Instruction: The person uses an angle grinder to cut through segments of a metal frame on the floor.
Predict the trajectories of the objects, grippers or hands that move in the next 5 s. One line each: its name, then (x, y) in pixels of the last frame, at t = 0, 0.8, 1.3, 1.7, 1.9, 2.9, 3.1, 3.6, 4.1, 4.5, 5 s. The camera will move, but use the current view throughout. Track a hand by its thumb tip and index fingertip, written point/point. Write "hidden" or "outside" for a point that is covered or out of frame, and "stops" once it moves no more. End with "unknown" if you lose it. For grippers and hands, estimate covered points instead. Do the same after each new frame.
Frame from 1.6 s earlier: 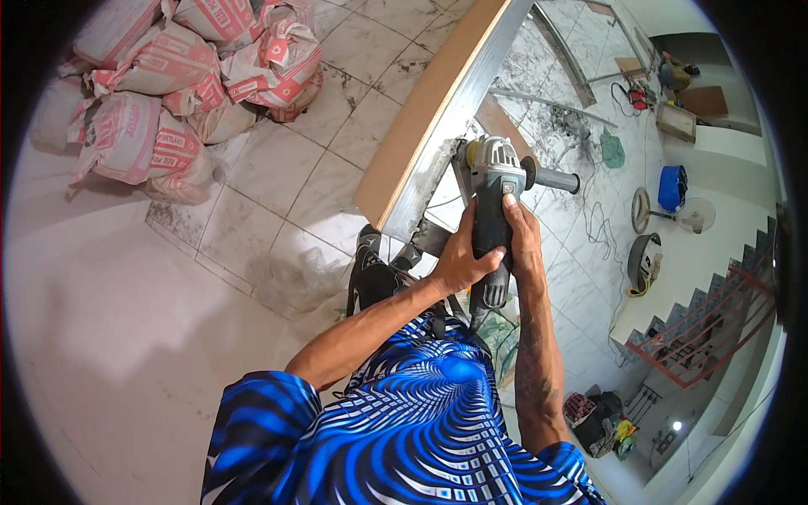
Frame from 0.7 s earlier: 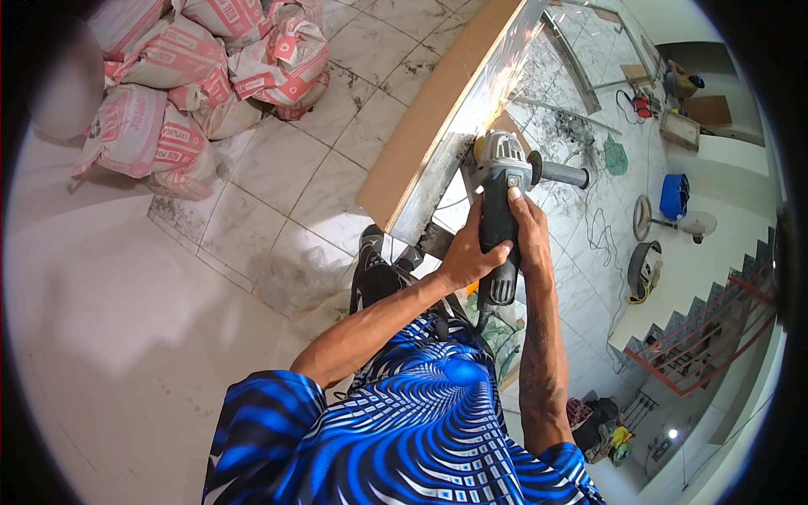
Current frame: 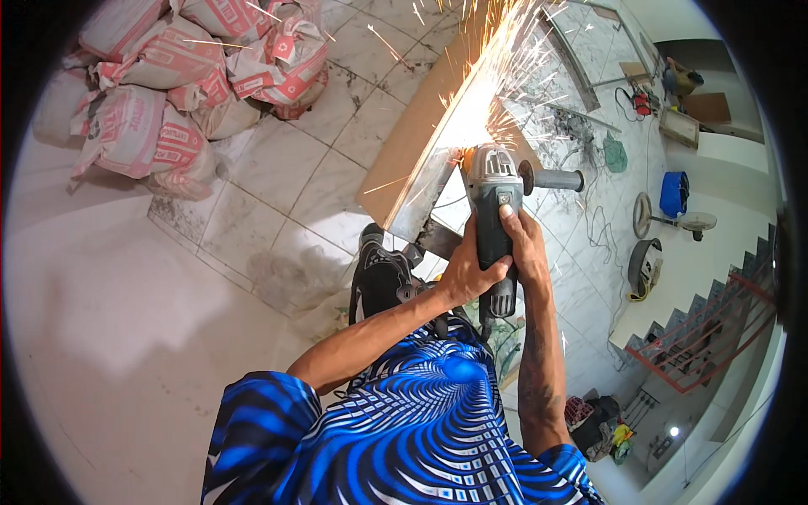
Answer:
gray angle grinder: (497, 207) (509, 219) (500, 218) (505, 220) (506, 219) (490, 302) (482, 309) (490, 343) (492, 350) (515, 346) (533, 339)
left hand: (506, 261)/(478, 204) (514, 275)/(490, 213) (500, 278)/(483, 210) (501, 279)/(489, 210) (491, 271)/(486, 210) (456, 150)/(480, 149) (463, 153)/(488, 161) (484, 206)/(501, 213) (484, 222)/(504, 227) (483, 217)/(502, 218) (436, 148)/(416, 116)
right hand: (504, 206)/(494, 216) (522, 220)/(499, 221) (515, 224)/(489, 221) (520, 226)/(491, 222) (523, 229)/(490, 222) (510, 331)/(477, 293) (502, 338)/(472, 298) (503, 372)/(478, 334) (505, 376)/(482, 339) (528, 366)/(501, 339) (546, 354)/(522, 339)

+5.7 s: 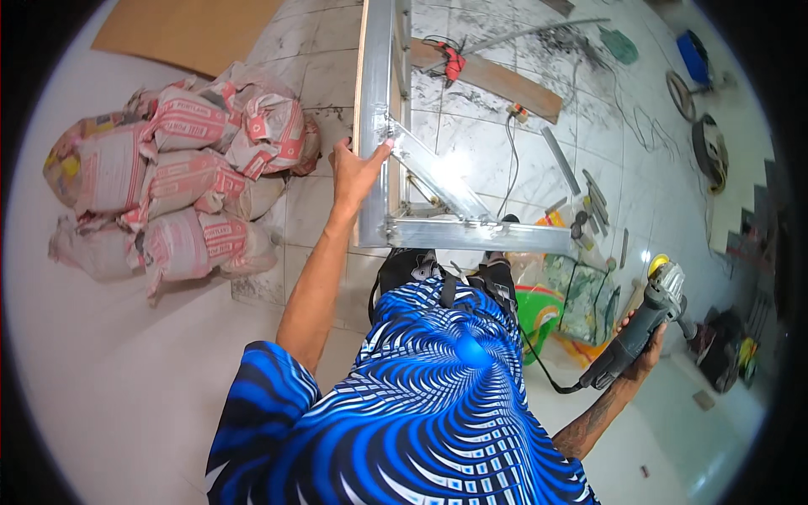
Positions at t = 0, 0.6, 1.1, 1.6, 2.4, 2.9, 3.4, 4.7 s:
gray angle grinder: (650, 316) (597, 158) (457, 129) (367, 123) (347, 123) stops
left hand: (384, 144)/(346, 140) (298, 157)/(285, 162) (308, 152)/(283, 160) (330, 152)/(340, 147) (348, 115)/(345, 131) (350, 118)/(347, 129) (348, 117)/(349, 128) (345, 117)/(352, 121)
right hand: (664, 325)/(640, 308) (614, 163)/(593, 169) (459, 127)/(464, 132) (356, 117)/(371, 127) (337, 117)/(360, 121) (340, 119)/(363, 119) (342, 116)/(364, 118) (339, 114)/(364, 111)

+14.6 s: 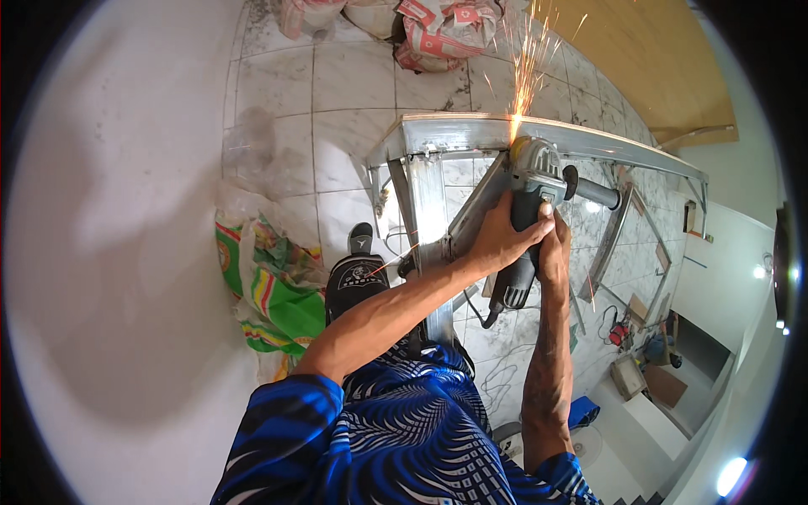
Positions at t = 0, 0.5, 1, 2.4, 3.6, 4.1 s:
gray angle grinder: (532, 202) (530, 202) (545, 253) (554, 307) stops
left hand: (551, 221)/(527, 199) (550, 221)/(528, 199) (552, 277)/(534, 240) (478, 115)/(460, 76) (475, 119)/(447, 74) (505, 119)/(468, 77)
right hand: (545, 203)/(531, 203) (543, 201)/(530, 202) (567, 262)/(542, 245) (574, 321)/(548, 294) stops

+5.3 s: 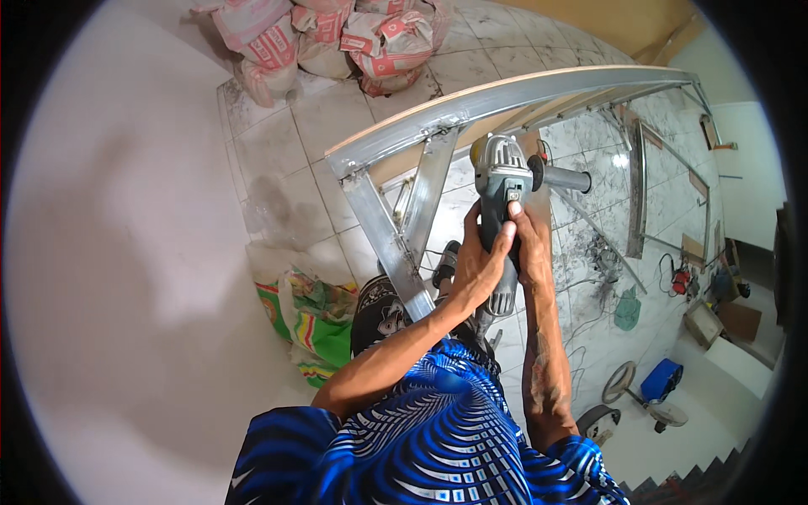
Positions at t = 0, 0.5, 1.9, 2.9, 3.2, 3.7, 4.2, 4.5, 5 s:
gray angle grinder: (504, 202) (490, 180) (495, 172) stops
left hand: (509, 227)/(479, 204) (489, 196)/(474, 180) (489, 190)/(483, 175) (497, 195)/(479, 186) (497, 195)/(482, 184) (499, 194)/(482, 184) (501, 192)/(488, 182) stops
right hand: (516, 202)/(500, 207) (501, 169)/(493, 190) (495, 165)/(505, 182) (497, 162)/(498, 189) (500, 162)/(503, 186) (502, 162)/(506, 187) stops

